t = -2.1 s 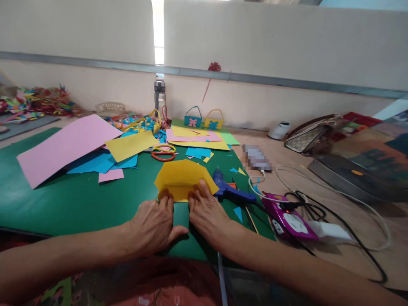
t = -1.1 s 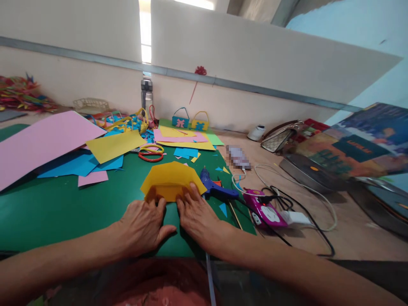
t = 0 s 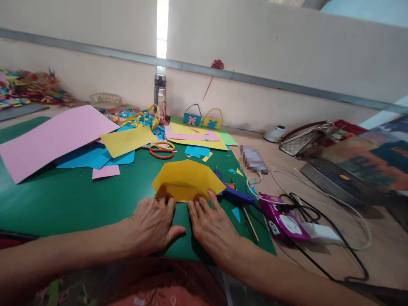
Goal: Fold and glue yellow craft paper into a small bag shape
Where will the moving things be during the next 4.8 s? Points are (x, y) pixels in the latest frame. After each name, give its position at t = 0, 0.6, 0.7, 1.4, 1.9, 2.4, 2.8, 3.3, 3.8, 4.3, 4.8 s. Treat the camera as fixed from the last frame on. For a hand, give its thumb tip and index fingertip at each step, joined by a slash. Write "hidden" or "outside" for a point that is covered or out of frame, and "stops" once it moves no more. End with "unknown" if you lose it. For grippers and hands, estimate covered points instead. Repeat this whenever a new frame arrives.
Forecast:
folded yellow craft paper: (187, 179) (188, 181) (187, 181) (185, 179) (185, 176) (169, 160) (176, 163) (188, 151) (182, 171) (181, 179) (183, 176)
blue hot glue gun: (230, 193) (230, 193) (230, 193) (230, 193) (220, 181) (227, 184) (227, 186) stops
left hand: (185, 224)/(170, 208) (172, 233)/(169, 210) (173, 236)/(166, 212) (179, 231)/(168, 202) (166, 196)/(170, 197) (160, 182)/(164, 182) (171, 191)/(170, 186) (169, 165)/(173, 165) (177, 249)/(182, 239) (162, 194)/(165, 197) (160, 188)/(174, 183)
right hand: (195, 217)/(188, 202) (195, 217)/(187, 201) (197, 217)/(188, 202) (198, 217)/(193, 209) (218, 188)/(210, 183) (222, 200)/(214, 205) (210, 167)/(184, 156) (203, 148)/(198, 153) (187, 190)/(184, 194) (188, 203)/(182, 202) (185, 196)/(179, 186)

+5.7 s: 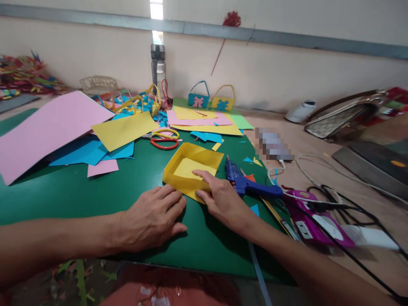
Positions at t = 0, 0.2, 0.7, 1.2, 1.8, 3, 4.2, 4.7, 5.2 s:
left hand: (189, 230)/(186, 203) (191, 238)/(188, 206) (194, 241)/(191, 205) (190, 240)/(193, 206) (184, 236)/(194, 207) (187, 235)/(194, 206) (185, 234)/(188, 210) stops
right hand: (199, 190)/(191, 171) (197, 193)/(188, 172) (205, 188)/(199, 178) (207, 213)/(200, 208) (206, 214)/(201, 207) (200, 211)/(201, 212) (198, 198)/(201, 208) (197, 196)/(199, 204) (196, 195)/(199, 203)

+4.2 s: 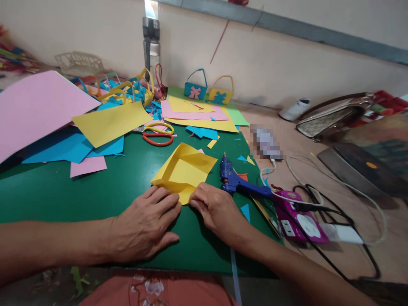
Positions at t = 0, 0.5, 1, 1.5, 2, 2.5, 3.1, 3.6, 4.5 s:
folded yellow craft paper: (184, 173) (184, 172) (183, 172) (184, 171) (184, 172) (184, 171) (185, 172) (189, 173) (193, 175)
right hand: (192, 198)/(194, 208) (191, 196)/(193, 204) (190, 195)/(193, 202) (190, 194)/(192, 202) (204, 200)/(194, 197) (201, 211)/(189, 201) (199, 211)/(187, 199) (196, 214)/(183, 200) (193, 219)/(183, 209)

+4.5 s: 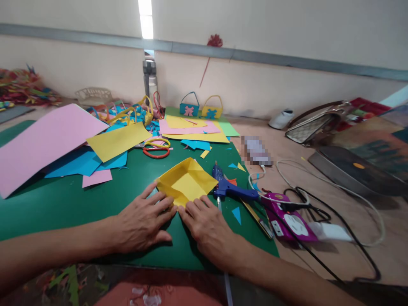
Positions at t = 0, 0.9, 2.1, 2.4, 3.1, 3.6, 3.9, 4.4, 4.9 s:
folded yellow craft paper: (186, 182) (166, 184) (159, 183) (163, 184) stops
left hand: (175, 238)/(177, 211) (146, 194)/(147, 193) (159, 207)/(160, 208) (157, 208)/(160, 209) (158, 210)/(159, 210) (158, 207)/(156, 209) (157, 204)/(156, 208) (155, 210)/(156, 209) (161, 214)/(167, 211)
right hand: (187, 222)/(178, 214) (191, 195)/(183, 199) (170, 186)/(165, 189) (188, 184)/(187, 189) (188, 201)/(177, 195) (186, 209)/(175, 200) (183, 217)/(172, 206) (181, 216)/(170, 206) (179, 213)/(174, 209)

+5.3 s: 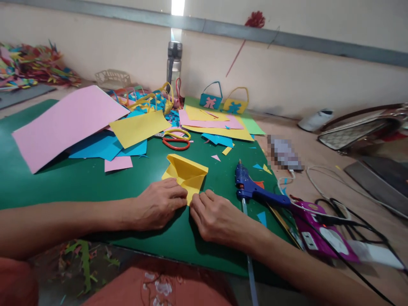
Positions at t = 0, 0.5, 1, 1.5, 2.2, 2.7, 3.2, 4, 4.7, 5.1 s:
left hand: (182, 205)/(184, 208) (192, 198)/(184, 202) (191, 206)/(183, 207) (189, 204)/(184, 208) (187, 216)/(186, 211) (186, 211)/(185, 211) (188, 206)/(182, 208) (188, 201)/(185, 206) stops
right hand: (194, 209)/(197, 212) (194, 199)/(193, 203) (198, 202)/(194, 207) (195, 211)/(196, 212) (203, 212)/(195, 202) (198, 219)/(197, 217) (194, 213)/(195, 218) (203, 202)/(193, 208) (193, 200)/(192, 204) (192, 197)/(192, 204)

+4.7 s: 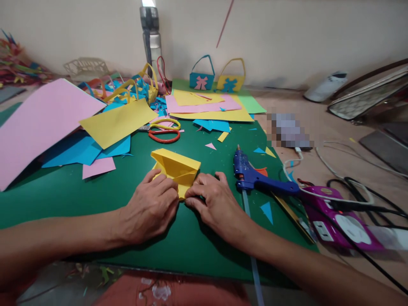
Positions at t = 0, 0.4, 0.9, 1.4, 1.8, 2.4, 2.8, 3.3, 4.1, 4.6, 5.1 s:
folded yellow craft paper: (176, 172) (175, 171) (175, 172) (174, 172) (174, 172) (174, 172) (175, 175) (176, 178) (179, 179) (176, 178) (175, 178)
left hand: (178, 197)/(176, 202) (177, 201)/(175, 205) (173, 212)/(172, 211) (173, 213)/(173, 211) (176, 219)/(178, 206) (178, 225)/(177, 204) (164, 218)/(162, 200) (170, 244)/(168, 209) (170, 257)/(173, 213) (176, 281)/(184, 207) (184, 262)/(188, 201)
right hand: (186, 198)/(185, 203) (185, 195)/(186, 203) (184, 192)/(187, 200) (185, 192)/(188, 201) (186, 192)/(188, 200) (191, 201)/(179, 193) (195, 207)/(182, 195) (206, 208)/(185, 194) (204, 227)/(185, 206) (206, 219)/(186, 205) (209, 215)/(189, 200)

